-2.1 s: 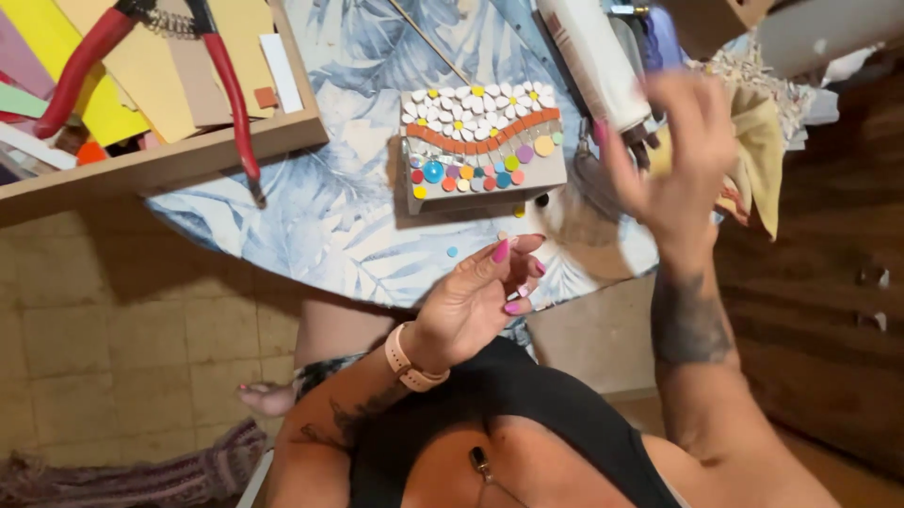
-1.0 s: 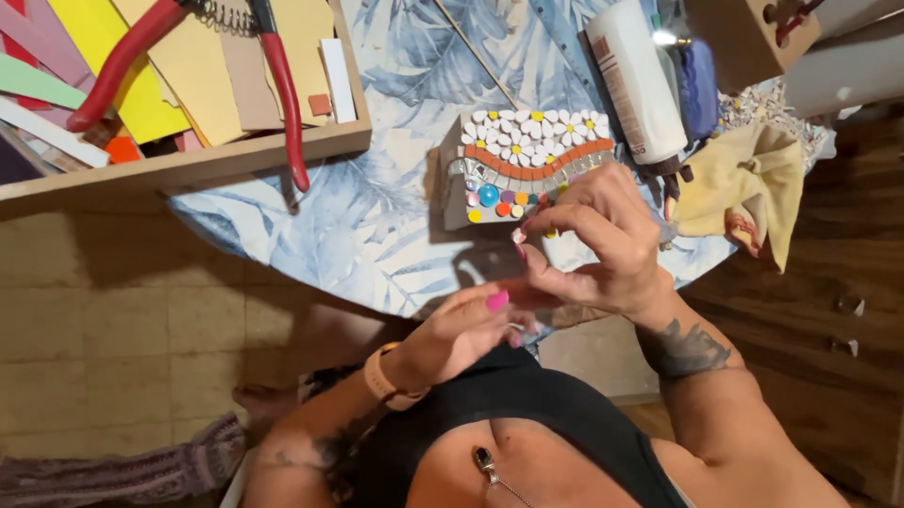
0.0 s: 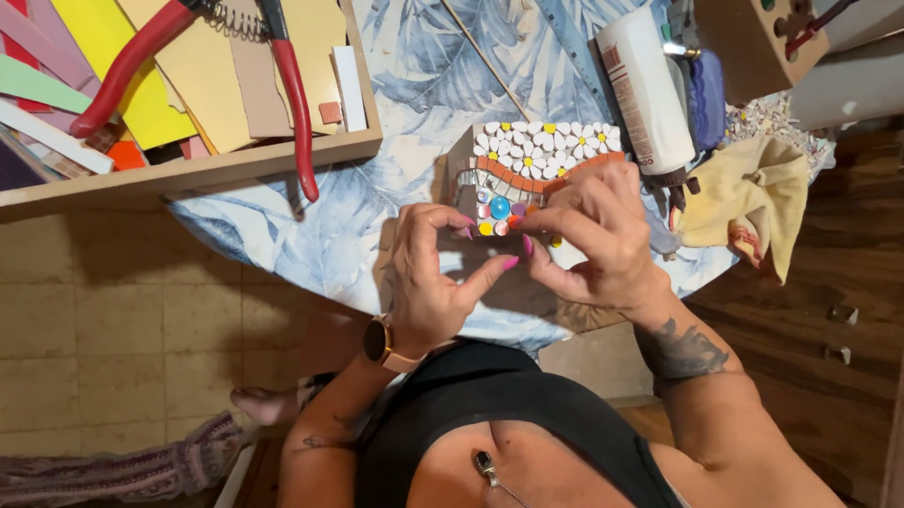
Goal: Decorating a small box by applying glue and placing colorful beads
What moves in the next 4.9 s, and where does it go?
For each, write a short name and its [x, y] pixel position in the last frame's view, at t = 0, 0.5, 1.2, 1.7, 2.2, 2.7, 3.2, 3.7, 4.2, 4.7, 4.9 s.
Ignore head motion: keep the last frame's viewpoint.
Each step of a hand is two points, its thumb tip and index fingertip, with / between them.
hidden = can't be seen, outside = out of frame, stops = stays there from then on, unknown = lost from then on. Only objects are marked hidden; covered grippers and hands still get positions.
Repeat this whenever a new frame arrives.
left hand: [507, 257]/[463, 229] [506, 237]/[462, 224] [503, 236]/[463, 225] [498, 235]/[461, 222] [501, 234]/[461, 224] [499, 233]/[460, 224] [505, 236]/[463, 225] [508, 236]/[462, 223] [507, 237]/[463, 222] [510, 251]/[457, 218] [512, 263]/[454, 194]
right hand: [522, 238]/[523, 227] [516, 234]/[513, 230] [521, 236]/[515, 229] [520, 238]/[513, 235] [531, 246]/[523, 239] [525, 241]/[516, 237] [539, 224]/[529, 217] [520, 206]/[512, 193] [518, 205]/[509, 196] [559, 188]/[548, 175] [580, 183]/[566, 166]

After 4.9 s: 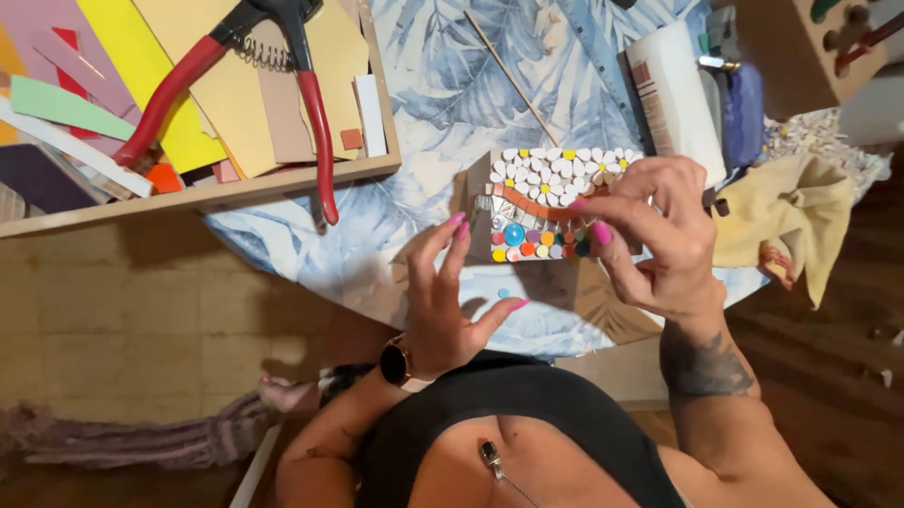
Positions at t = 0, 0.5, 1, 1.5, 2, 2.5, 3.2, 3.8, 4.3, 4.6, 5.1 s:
left hand: [524, 294]/[468, 229] [536, 303]/[482, 229] [533, 301]/[488, 231] [534, 299]/[490, 235] [524, 299]/[492, 238] [523, 299]/[493, 240] [521, 297]/[493, 241] [519, 292]/[490, 242] [468, 325]/[455, 227] [449, 300]/[439, 240] [466, 291]/[454, 243]
right hand: [594, 225]/[582, 205] [545, 242]/[517, 227] [533, 249]/[509, 233] [533, 250]/[508, 237] [536, 253]/[511, 240] [536, 255]/[512, 242] [534, 255]/[511, 243] [606, 222]/[590, 209] [694, 272]/[679, 259] [671, 324]/[647, 322] [666, 354]/[648, 341]

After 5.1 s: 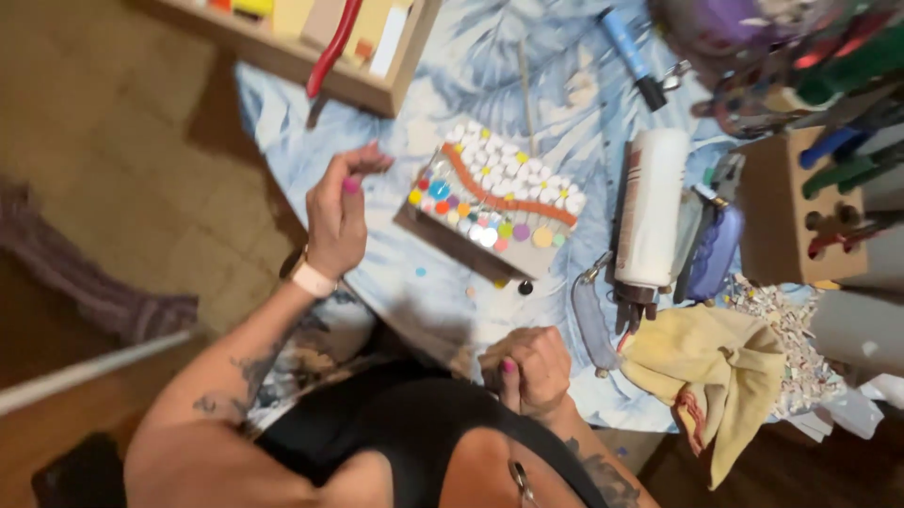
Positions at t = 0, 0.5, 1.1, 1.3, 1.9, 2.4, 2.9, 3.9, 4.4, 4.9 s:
left hand: [348, 179]/[377, 159] [337, 184]/[375, 169] [340, 151]/[358, 165] [340, 160]/[351, 176] [349, 177]/[358, 178] [346, 166]/[357, 169] [333, 164]/[344, 166] [337, 168]/[349, 172] [329, 164]/[343, 169] [315, 175]/[327, 176]
right hand: [496, 368]/[495, 360] [511, 331]/[518, 330] [532, 298]/[535, 318] [528, 290]/[530, 315] [532, 295]/[532, 315] [556, 272]/[557, 276] [432, 207]/[448, 174] [433, 205]/[458, 180] [427, 183]/[438, 165] [432, 187]/[443, 173]

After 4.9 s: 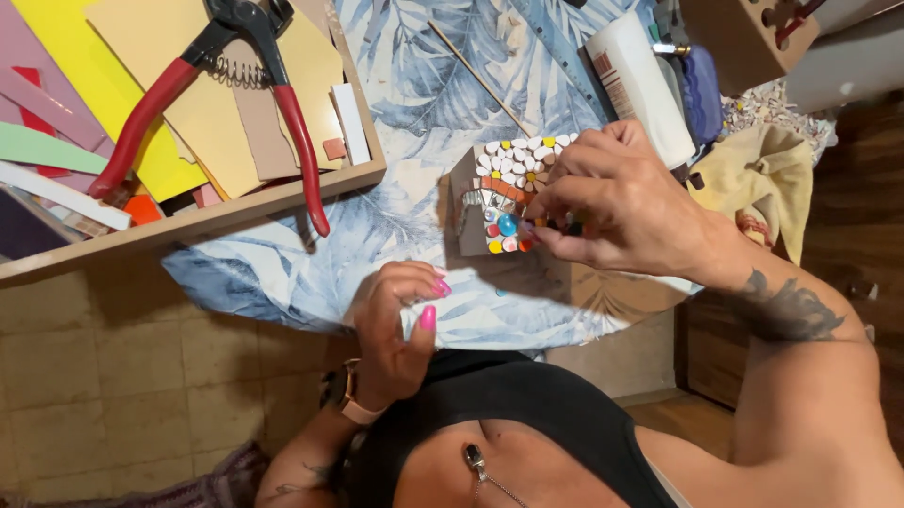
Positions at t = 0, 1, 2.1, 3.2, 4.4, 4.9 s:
white glue bottle: [644, 93] [642, 98] [894, 231] [874, 226] [646, 98] [646, 98]
purple round bead: [525, 226] hidden [629, 283] [625, 273] [584, 274] [597, 269]
left hand: [429, 306]/[437, 298] [615, 324]/[622, 298] [632, 287]/[626, 274] [631, 280]/[624, 262] [578, 279]/[616, 279] [581, 274]/[599, 299]
right hand: [534, 234]/[534, 216] [624, 159]/[691, 133] [812, 297]/[817, 192] [801, 290]/[812, 186] [688, 143]/[726, 107] [613, 278]/[628, 261]

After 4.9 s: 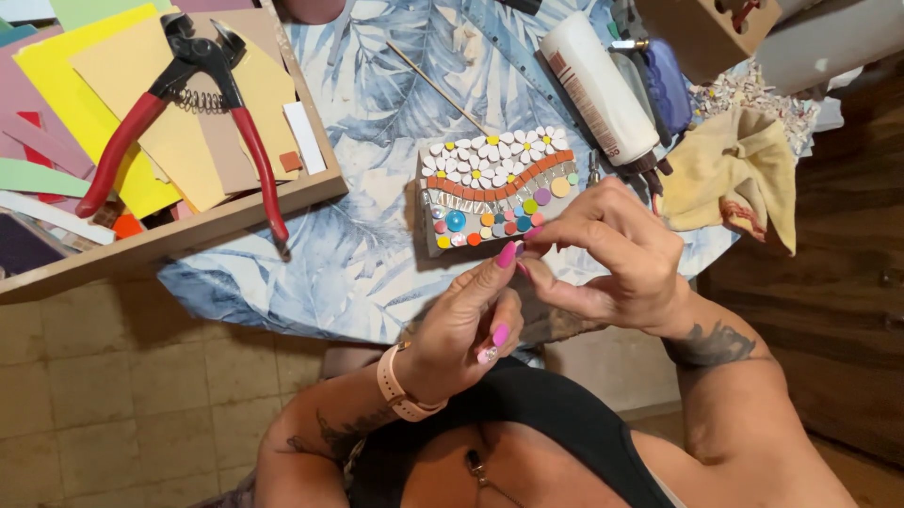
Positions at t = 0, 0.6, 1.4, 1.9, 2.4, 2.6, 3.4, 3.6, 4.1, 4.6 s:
purple round bead: [518, 250] [519, 226] [467, 213] [467, 216] [468, 218] stops
orange round bead: [473, 238] [473, 238] [473, 238] [473, 238] [473, 238] [473, 238] [476, 244] [513, 281] [527, 318] hidden
left hand: [510, 257]/[529, 280] [468, 298]/[525, 287] [352, 291]/[390, 260] [401, 312]/[391, 260] [406, 314]/[392, 254] [403, 313]/[389, 254] [411, 324]/[410, 281] [471, 332]/[469, 326] [527, 324]/[528, 313] [553, 310]/[540, 293]
right hand: [520, 254]/[532, 235] [522, 230]/[530, 210] [477, 221]/[471, 204] [515, 233]/[499, 207] [490, 226]/[468, 206] [488, 222]/[468, 207] [467, 245]/[472, 229] [509, 282]/[514, 265] [561, 340]/[537, 310] [594, 124]/[640, 102]

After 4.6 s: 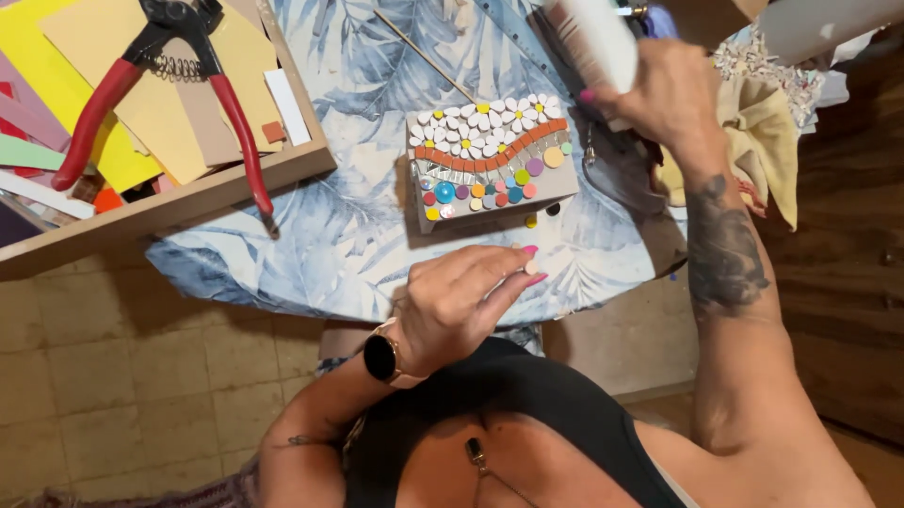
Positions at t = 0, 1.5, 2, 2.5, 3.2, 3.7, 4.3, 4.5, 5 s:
white glue bottle: [596, 51] [774, 193] [777, 197] [622, 57] [595, 75] stops
orange round bead: hidden [533, 247] [536, 245] [543, 288] [499, 233] [454, 217] hidden hidden hidden
left hand: [539, 274]/[525, 256] [536, 247]/[525, 235] [538, 251]/[528, 238] [548, 305]/[549, 288] [492, 236]/[513, 259] [475, 228]/[498, 239] [426, 318]/[440, 281] [366, 263]/[399, 260] [360, 257]/[392, 261]
right hand: [588, 90]/[636, 67] [706, 250]/[725, 160] [705, 254]/[734, 156] [605, 101]/[650, 52] [493, 241]/[509, 223] [481, 220]/[493, 217] [488, 257]/[497, 239] [452, 242]/[480, 236] [456, 235]/[474, 238]

